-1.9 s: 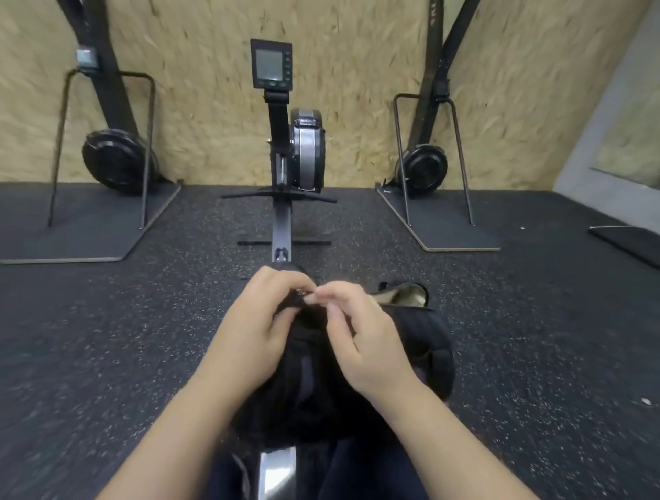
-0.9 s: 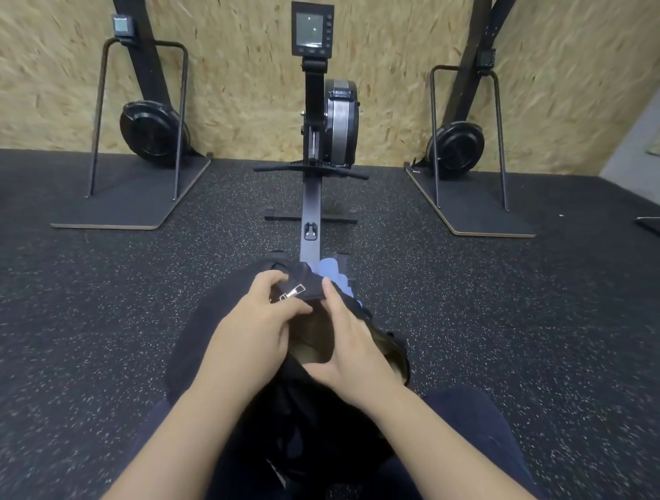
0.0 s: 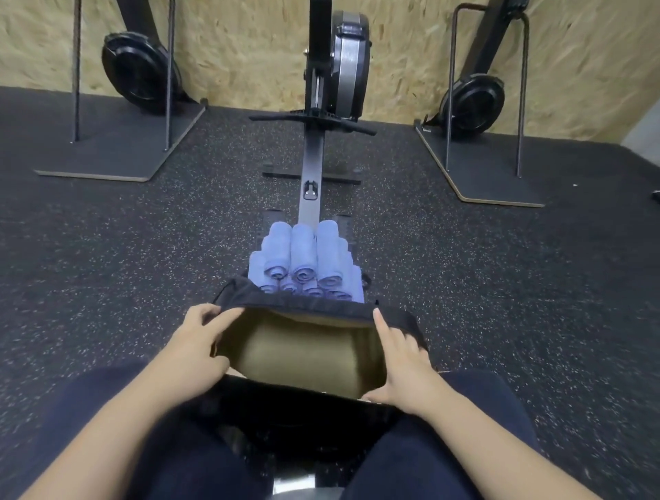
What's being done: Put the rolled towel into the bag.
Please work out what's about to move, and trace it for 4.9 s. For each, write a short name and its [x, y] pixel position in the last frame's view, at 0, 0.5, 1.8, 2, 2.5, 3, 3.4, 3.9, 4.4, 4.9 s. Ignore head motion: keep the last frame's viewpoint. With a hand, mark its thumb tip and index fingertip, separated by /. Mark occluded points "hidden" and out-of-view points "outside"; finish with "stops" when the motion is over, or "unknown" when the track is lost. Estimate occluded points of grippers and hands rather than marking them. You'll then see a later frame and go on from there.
black bag with beige lining: [309, 366] [307, 372] [308, 384] [305, 380] [295, 384] [296, 384] [295, 378] [290, 375] [292, 378] [296, 391]
rolled blue towel: hidden [301, 311] [301, 311] [301, 311] [301, 311] [301, 311] [297, 312] [294, 318] [291, 312] [281, 325]
left hand: [217, 360]/[245, 306] [224, 367]/[247, 325] [239, 382]/[247, 336] [242, 381]/[248, 329] [229, 387]/[242, 334] [229, 379]/[245, 331] [231, 379]/[246, 331] [231, 377]/[246, 330] [232, 379]/[247, 335] [240, 375]/[261, 339]
right hand: [357, 397]/[382, 304] [357, 386]/[368, 304] [372, 343]/[373, 309] [350, 312]/[349, 308] [280, 324]/[266, 319] [317, 330]/[315, 333] [307, 338]/[305, 319] [309, 333]/[302, 312] [297, 323]/[302, 301] [276, 337]/[288, 315]

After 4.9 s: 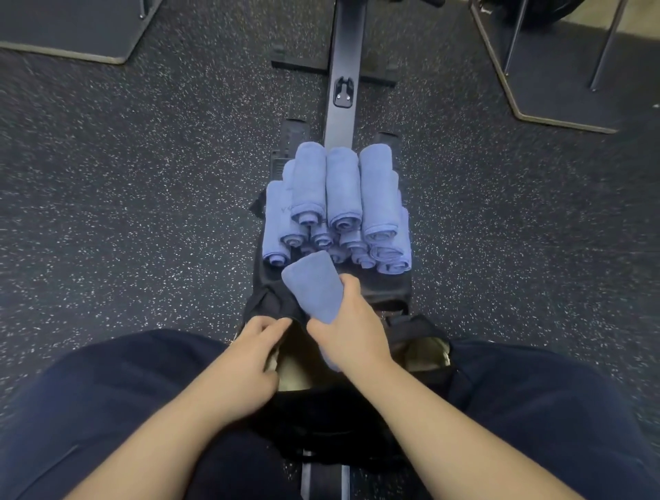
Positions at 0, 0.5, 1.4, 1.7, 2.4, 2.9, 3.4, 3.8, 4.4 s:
black bag with beige lining: [340, 387] [342, 398] [346, 393] [346, 389] [327, 380] [330, 361] [318, 357] [315, 353] [313, 352]
rolled blue towel: [322, 301] [312, 323] [335, 335] [325, 339] [334, 321] [300, 343] [274, 346] [266, 345] [258, 342]
left hand: [268, 363]/[292, 313] [269, 361]/[299, 321] [277, 380]/[284, 301] [273, 367]/[274, 283] [256, 363]/[274, 284] [251, 367]/[274, 277] [241, 385]/[259, 292] [246, 380]/[261, 294] [246, 374]/[259, 294]
right hand: [316, 318]/[331, 288] [292, 333]/[321, 289] [307, 346]/[350, 292] [306, 359]/[341, 303] [308, 339]/[348, 294] [282, 365]/[314, 328] [248, 376]/[287, 352] [249, 368]/[284, 353] [246, 378]/[266, 348]

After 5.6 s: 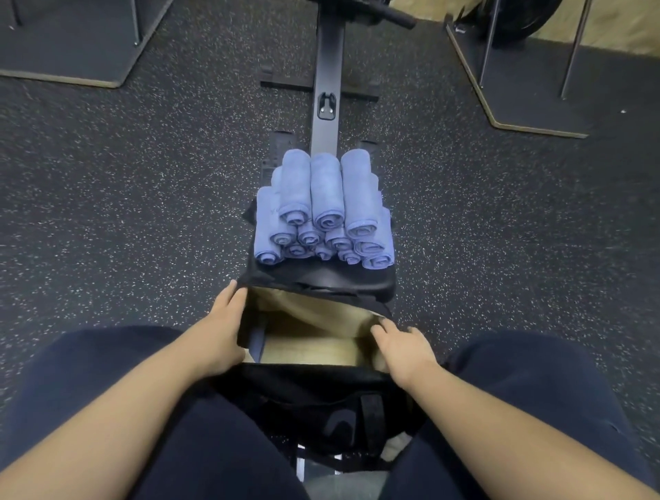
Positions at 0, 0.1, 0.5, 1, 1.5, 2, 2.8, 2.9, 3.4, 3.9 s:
black bag with beige lining: [318, 361] [318, 362] [334, 367] [351, 357] [353, 341] [345, 342] [340, 332] [340, 330] [337, 324] [337, 330]
rolled blue towel: [359, 194] [359, 194] [359, 194] [359, 194] [359, 194] [359, 194] [359, 194] [357, 191] [359, 190] [343, 220]
left hand: [245, 351]/[246, 280] [246, 355]/[245, 283] [241, 360]/[249, 292] [251, 366]/[260, 288] [257, 368]/[265, 290] [263, 378]/[261, 298] unknown
right hand: [396, 354]/[377, 326] [387, 372]/[371, 329] [386, 377]/[385, 305] [438, 327]/[414, 270] [440, 316]/[424, 260] [411, 324]/[392, 278] [354, 204]/[377, 183] [352, 197]/[376, 180] [353, 201]/[375, 187] [339, 241]/[361, 205]

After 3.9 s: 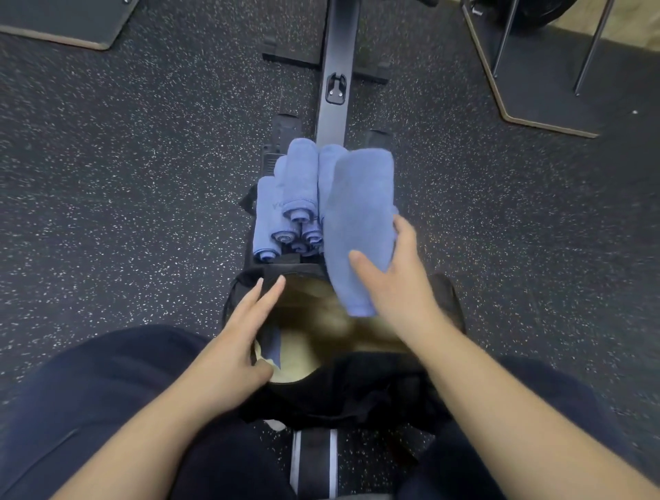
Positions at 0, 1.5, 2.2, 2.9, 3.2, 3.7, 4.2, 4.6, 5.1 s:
black bag with beige lining: [345, 350] [351, 347] [341, 350] [337, 343] [336, 342] [333, 349] [329, 342] stops
rolled blue towel: [359, 229] [324, 279] [310, 339] [283, 351] [280, 346] [289, 345] stops
pair of rolled blue towels: [315, 180] [315, 180] [315, 180] [315, 180] [315, 180] [315, 180] [315, 180] [317, 176] [323, 167]
left hand: [266, 361]/[284, 277] [266, 366]/[271, 284] [273, 368]/[265, 280] [268, 380]/[276, 290] [265, 367]/[268, 280] [269, 361]/[268, 275] stops
right hand: [353, 253]/[380, 213] [310, 305]/[340, 255] [310, 363]/[320, 313] [278, 367]/[305, 328] [276, 376]/[288, 334] [323, 301]/[317, 277] [284, 203]/[309, 180] [277, 196]/[322, 176] [302, 191]/[327, 180]

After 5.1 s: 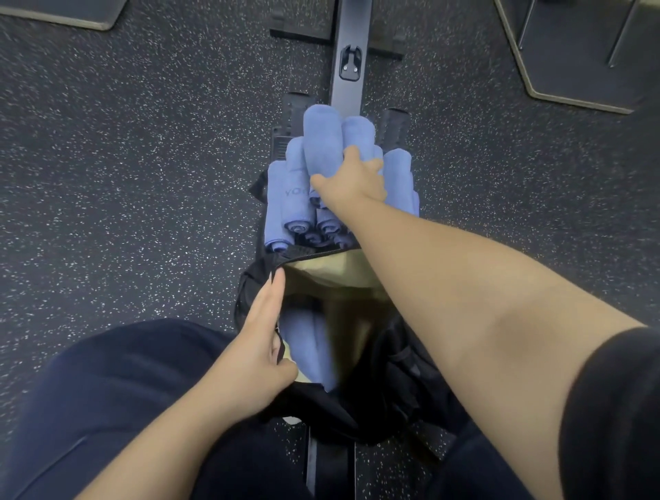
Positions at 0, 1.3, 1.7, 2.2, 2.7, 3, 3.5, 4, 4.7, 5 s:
black bag with beige lining: [349, 342] [364, 360] [354, 352] stops
pair of rolled blue towels: [339, 149] [336, 332] [330, 361] [330, 313] [366, 327] [357, 313] [336, 323] [354, 334] [387, 328] [354, 336]
left hand: [287, 363]/[287, 273] [293, 358]/[274, 265] [289, 354]/[267, 264] [295, 367]/[286, 274] [295, 357]/[283, 265] [300, 370]/[301, 275] [303, 368]/[298, 270] [306, 369]/[294, 269] [308, 370]/[309, 273] [305, 371]/[308, 277]
right hand: [317, 176]/[344, 163] [326, 384]/[345, 340] [329, 406]/[335, 364] [312, 330]/[338, 303] [362, 332]/[386, 312] [365, 318]/[384, 304] [311, 327]/[331, 317] [342, 349]/[365, 330] [371, 352]/[382, 337] [345, 358]/[358, 336]

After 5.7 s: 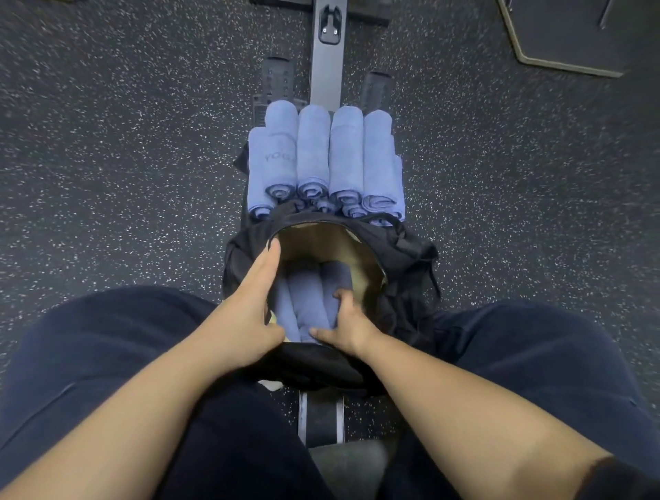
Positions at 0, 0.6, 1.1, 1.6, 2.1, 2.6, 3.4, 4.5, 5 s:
black bag with beige lining: [330, 302] [344, 312] [316, 311] [329, 311] [331, 315] [326, 304] [318, 292] [317, 289] [315, 297]
pair of rolled blue towels: [322, 299] [304, 303] stops
rolled blue towel: [378, 162] [378, 162] [378, 162] [378, 162] [378, 162] [378, 162] [378, 153] [415, 123] [326, 213]
left hand: [280, 323]/[281, 236] [266, 321]/[266, 236] [196, 316]/[186, 232] [208, 325]/[223, 245] [268, 317]/[304, 259] [302, 266]/[325, 218] [301, 246]/[325, 202] [303, 243]/[325, 195] [313, 220]/[336, 197]
right hand: [312, 331]/[335, 291] [428, 313]/[416, 272] [408, 292]/[376, 235] [426, 333]/[404, 268] [426, 330]/[399, 271] [420, 305]/[399, 256] [366, 171]/[397, 157] [411, 140]/[437, 112] [318, 241]/[330, 204]

